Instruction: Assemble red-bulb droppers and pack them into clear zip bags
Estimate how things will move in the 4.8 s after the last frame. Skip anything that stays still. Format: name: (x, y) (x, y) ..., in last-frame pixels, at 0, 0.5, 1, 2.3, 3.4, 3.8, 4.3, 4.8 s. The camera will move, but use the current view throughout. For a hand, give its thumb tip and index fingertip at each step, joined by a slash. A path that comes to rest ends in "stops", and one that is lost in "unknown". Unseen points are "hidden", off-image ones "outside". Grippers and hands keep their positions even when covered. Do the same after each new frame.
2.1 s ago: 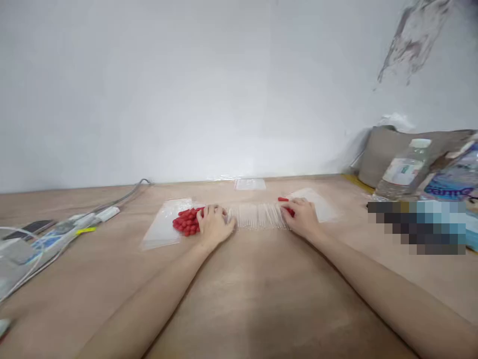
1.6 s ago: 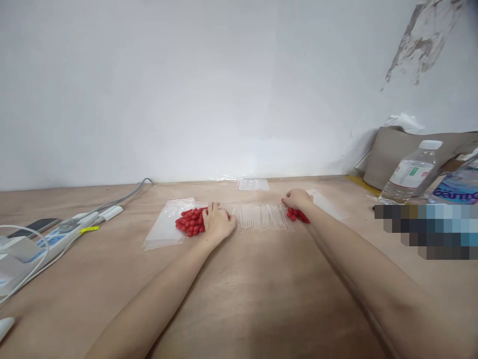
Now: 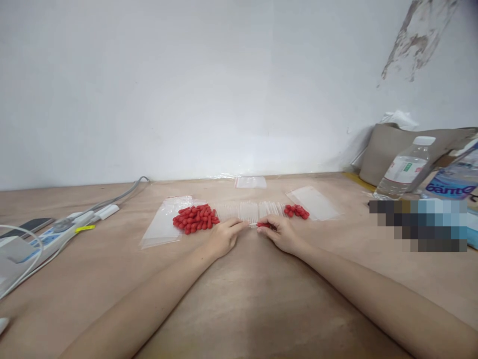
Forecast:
red rubber bulb: (263, 225) (264, 230) (263, 224) (264, 227) (266, 211) (285, 188) (277, 203) (277, 203)
clear glass dropper tube: (249, 225) (251, 229) (249, 223) (251, 228) (255, 220) (283, 206) (281, 215) (281, 215)
left hand: (236, 230)/(251, 223) (234, 233)/(253, 228) (243, 228)/(248, 223) (238, 230)/(249, 228) (251, 233)/(254, 222) (243, 223)/(242, 217) (239, 219)/(236, 215) (242, 208)/(235, 210)
right hand: (259, 228)/(257, 229) (260, 232)/(258, 234) (260, 227)/(256, 224) (261, 229)/(259, 231) (259, 214)/(260, 209) (281, 190)/(283, 190) (283, 203)/(292, 209) (285, 200)/(291, 208)

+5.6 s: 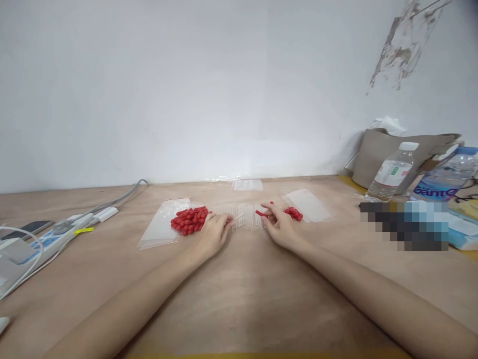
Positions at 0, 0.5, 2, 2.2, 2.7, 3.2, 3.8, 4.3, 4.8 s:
red rubber bulb: (261, 213) (256, 228) (259, 236) (259, 238) (258, 228) (279, 194) (276, 205) stops
clear glass dropper tube: (234, 220) (242, 229) (247, 236) (247, 237) (247, 230) (276, 213) (278, 218) stops
left hand: (232, 223)/(234, 222) (235, 232)/(241, 229) (237, 238)/(249, 234) (238, 239)/(249, 235) (243, 236)/(248, 229) (240, 230)/(241, 222) (239, 229)/(239, 227) (234, 216)/(230, 215) (239, 211)/(232, 211)
right hand: (264, 218)/(260, 209) (258, 231)/(252, 228) (254, 240)/(251, 239) (253, 241)/(250, 240) (252, 232)/(248, 228) (275, 187)/(278, 189) (280, 197)/(286, 199) (283, 212)/(288, 216) (285, 195)/(288, 203)

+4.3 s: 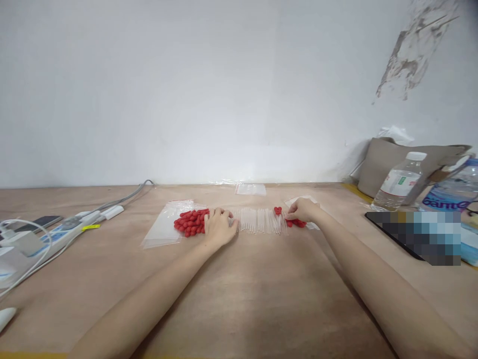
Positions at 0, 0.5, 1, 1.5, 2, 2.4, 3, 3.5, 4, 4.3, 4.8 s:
red rubber bulb: (290, 212) (292, 207) (273, 209) (262, 231) (262, 234) (263, 236) (260, 238) (259, 235) (288, 192) (276, 200) (278, 209)
clear glass dropper tube: hidden (241, 217) (235, 219) (246, 232) (247, 233) (249, 237) (249, 241) (247, 238) (280, 212) (279, 217) (282, 222)
left hand: (237, 219)/(232, 219) (242, 215)/(234, 215) (236, 212)/(234, 213) (235, 235)/(242, 231) (234, 237)/(244, 232) (235, 239)/(247, 234) (235, 242)/(251, 238) (240, 243)/(252, 237) (238, 234)/(240, 220) (240, 235)/(243, 228) (238, 232)/(237, 228)
right hand: (286, 217)/(291, 222) (288, 201)/(292, 209) (269, 211)/(263, 211) (262, 238)/(260, 235) (260, 239)/(257, 238) (259, 240)/(254, 239) (258, 244)/(256, 246) (255, 241)/(251, 242) (283, 187)/(282, 190) (271, 206)/(276, 212) (280, 215)/(286, 213)

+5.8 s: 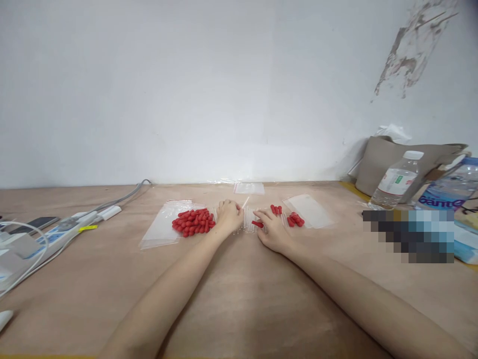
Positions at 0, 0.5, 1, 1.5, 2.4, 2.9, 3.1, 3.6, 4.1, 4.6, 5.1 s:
red rubber bulb: (258, 224) (257, 235) (256, 235) (256, 237) (255, 240) (257, 233) (257, 234) (256, 235) (255, 242) (254, 237) (254, 241)
clear glass dropper tube: (243, 205) (243, 233) (244, 234) (246, 235) (246, 237) (247, 233) (247, 234) (247, 234) (246, 240) stops
left hand: (240, 210)/(239, 211) (229, 235)/(240, 231) (230, 237)/(241, 232) (236, 239)/(244, 234) (232, 239)/(246, 234) (233, 241)/(248, 230) (234, 241)/(248, 231) (234, 241)/(248, 233) (238, 241)/(249, 236) (241, 239)/(243, 235) (242, 242)/(247, 236)
right hand: (262, 228)/(251, 214) (260, 237)/(253, 234) (259, 237)/(251, 234) (258, 238)/(250, 235) (256, 241)/(252, 239) (258, 236)/(253, 233) (258, 237)/(253, 234) (255, 237)/(252, 238) (254, 244)/(249, 243) (257, 237)/(254, 236) (255, 242)/(251, 242)

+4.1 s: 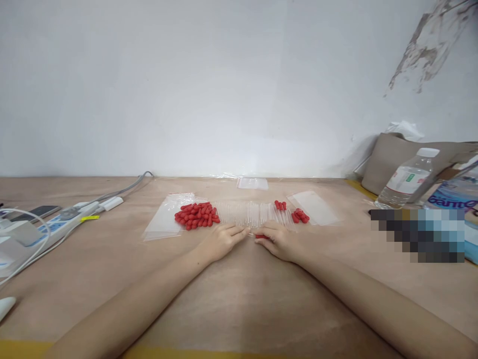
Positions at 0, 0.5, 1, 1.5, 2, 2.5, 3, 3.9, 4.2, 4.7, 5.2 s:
red rubber bulb: (261, 236) (260, 231) (259, 236) (260, 229) (265, 221) (287, 193) (284, 201) stops
clear glass dropper tube: (249, 234) (250, 230) (250, 233) (246, 229) (249, 225) (287, 211) (289, 217) hidden hidden hidden hidden
red rubber bulb: hidden hidden hidden hidden hidden hidden hidden (272, 210) (267, 228) stops
clear glass dropper tube: hidden hidden hidden hidden hidden hidden hidden (251, 210) (252, 201) (251, 229) (252, 230)
left hand: (242, 236)/(253, 230) (245, 234)/(246, 230) (246, 237)/(251, 231) (245, 232)/(248, 227) (246, 236)/(247, 219) (244, 232)/(244, 221) (244, 231)/(243, 222) (250, 209)/(245, 209) (248, 205)/(246, 206) (237, 231)/(248, 225) (239, 232)/(249, 228)
right hand: (258, 238)/(253, 237) (261, 232)/(258, 231) (259, 237)/(255, 236) (259, 234)/(255, 223) (263, 225)/(262, 219) (284, 195)/(282, 195) (291, 211)/(301, 210) (271, 211)/(269, 212) (266, 229)/(266, 230) (265, 231)/(258, 229) (263, 234)/(259, 232)

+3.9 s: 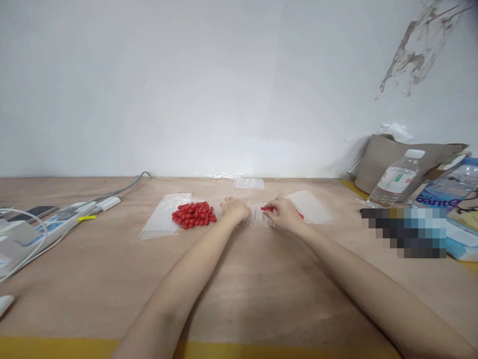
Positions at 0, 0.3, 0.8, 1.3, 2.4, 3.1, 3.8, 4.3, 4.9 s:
red rubber bulb: (267, 209) (262, 227) (259, 229) (260, 229) (257, 232) (255, 233) (257, 230) (258, 224) (284, 198)
clear glass dropper tube: (247, 209) (247, 201) (246, 228) (247, 229) (247, 231) (246, 232) (245, 230) (245, 228) (285, 214)
left hand: (246, 209)/(241, 209) (243, 205)/(242, 206) (233, 230)/(244, 224) (235, 230)/(245, 227) (236, 231)/(247, 229) (239, 232)/(245, 232) (242, 233)/(247, 229) (244, 235)/(247, 224) (240, 232)/(242, 230)
right hand: (265, 211)/(264, 211) (261, 228)/(261, 229) (259, 229)/(253, 228) (258, 232)/(254, 230) (255, 235)/(252, 234) (253, 237)/(249, 235) (252, 234)/(247, 226) (256, 228)/(253, 224) (279, 198)/(281, 199)

